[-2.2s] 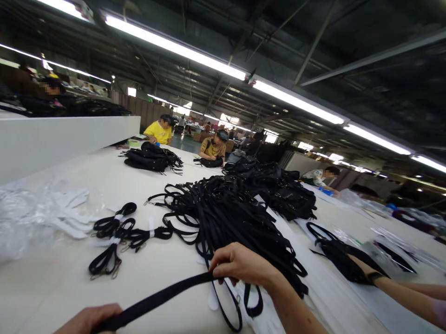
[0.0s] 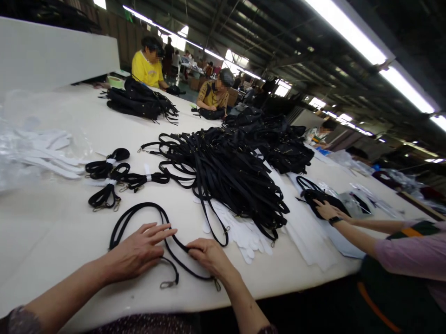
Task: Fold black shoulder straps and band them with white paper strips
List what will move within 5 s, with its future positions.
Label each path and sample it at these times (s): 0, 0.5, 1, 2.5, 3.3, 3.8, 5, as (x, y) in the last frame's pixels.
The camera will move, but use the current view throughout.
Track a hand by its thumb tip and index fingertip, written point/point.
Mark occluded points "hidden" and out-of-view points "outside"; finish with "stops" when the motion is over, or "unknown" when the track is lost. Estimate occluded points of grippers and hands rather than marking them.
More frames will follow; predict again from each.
black shoulder strap: (146, 206) (141, 213) (135, 224) (145, 251) (156, 257) (157, 265) (153, 267)
left hand: (157, 256)/(157, 260) (169, 250)/(170, 254) (164, 255)/(163, 256) (161, 264)/(159, 269) (148, 263)/(156, 251) (149, 272)/(149, 267) (154, 279)/(157, 284)
right hand: (190, 252)/(182, 249) (172, 276)/(180, 246) (197, 265)/(193, 265) (190, 264)/(185, 245) (183, 252)/(175, 253) (181, 259)/(174, 257) (167, 255)/(168, 255)

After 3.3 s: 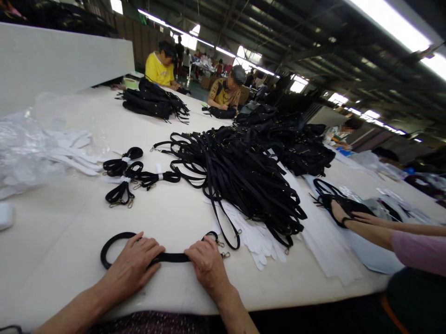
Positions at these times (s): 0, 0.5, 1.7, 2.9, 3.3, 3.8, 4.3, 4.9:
black shoulder strap: (167, 257) (168, 265) (164, 266) (159, 269) (147, 257) (146, 260) (155, 253) (164, 246)
left hand: (159, 262)/(167, 251) (160, 271)/(160, 266) (165, 278)/(168, 284) (150, 264)/(151, 269) (139, 267)/(153, 238) (137, 264)/(144, 231) (145, 259)/(154, 248) (155, 251)/(157, 244)
right hand: (193, 254)/(185, 254) (192, 261)/(185, 258) (178, 255)/(178, 255) (162, 263)/(163, 257) (162, 262)/(161, 257) (163, 260)/(161, 256) (166, 251)/(162, 248) (204, 220)/(199, 218)

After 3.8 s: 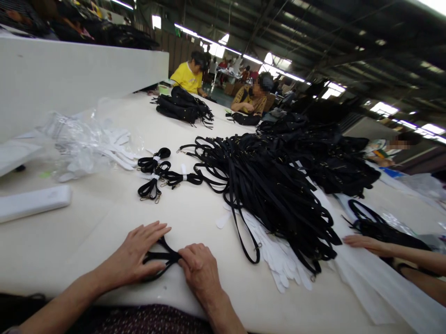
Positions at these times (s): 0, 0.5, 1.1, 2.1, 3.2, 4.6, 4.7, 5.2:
black shoulder strap: (167, 257) (176, 252) (184, 246) (173, 228) (173, 233) (171, 240) stops
white paper strip: hidden hidden hidden hidden (187, 252) (182, 254) (182, 254) (174, 250)
left hand: (160, 259)/(168, 229) (167, 257)/(175, 247) (175, 250)/(177, 244) (171, 230)/(174, 228) (171, 235)/(176, 233) (166, 243)/(168, 241) (166, 244)/(170, 240) (159, 243)/(168, 236)
right hand: (182, 261)/(180, 257) (186, 252)/(182, 249) (223, 227)/(218, 224) (191, 227)/(190, 223) (179, 233)/(178, 229) (179, 252)/(175, 253) (180, 253)/(177, 254) (181, 257)/(172, 253)

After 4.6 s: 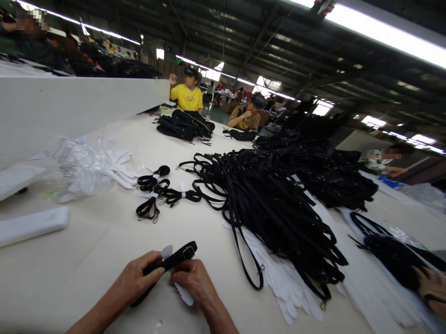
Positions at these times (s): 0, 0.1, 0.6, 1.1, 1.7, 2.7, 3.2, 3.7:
black shoulder strap: (167, 264) (168, 264) (166, 263) (167, 267) (161, 265) (160, 267) (159, 268) (154, 271)
white paper strip: (178, 280) (178, 280) (170, 276) (168, 272) (166, 267) stops
left hand: (161, 267)/(164, 265) (162, 269)/(166, 264) (154, 268)/(163, 259) (158, 271)/(167, 261) (155, 269)/(163, 251) (156, 270)/(158, 258) stops
right hand: (175, 278)/(171, 279) (176, 279)/(172, 280) (177, 283)/(167, 279) (173, 281)/(162, 273) (166, 262)/(167, 265) (165, 260)/(164, 262) (166, 261)/(171, 243) (165, 259)/(159, 260)

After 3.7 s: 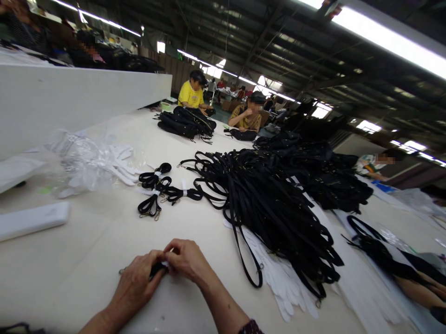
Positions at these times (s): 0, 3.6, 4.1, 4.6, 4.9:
black shoulder strap: (157, 268) hidden (174, 193) stops
white paper strip: (166, 264) hidden (175, 189) stops
black shoulder strap: hidden (239, 231) (239, 231) (238, 221) (207, 235)
right hand: (168, 257)/(162, 257) (195, 286)/(192, 279) (213, 273)/(207, 263) (243, 247)/(242, 229) (202, 254)/(204, 238)

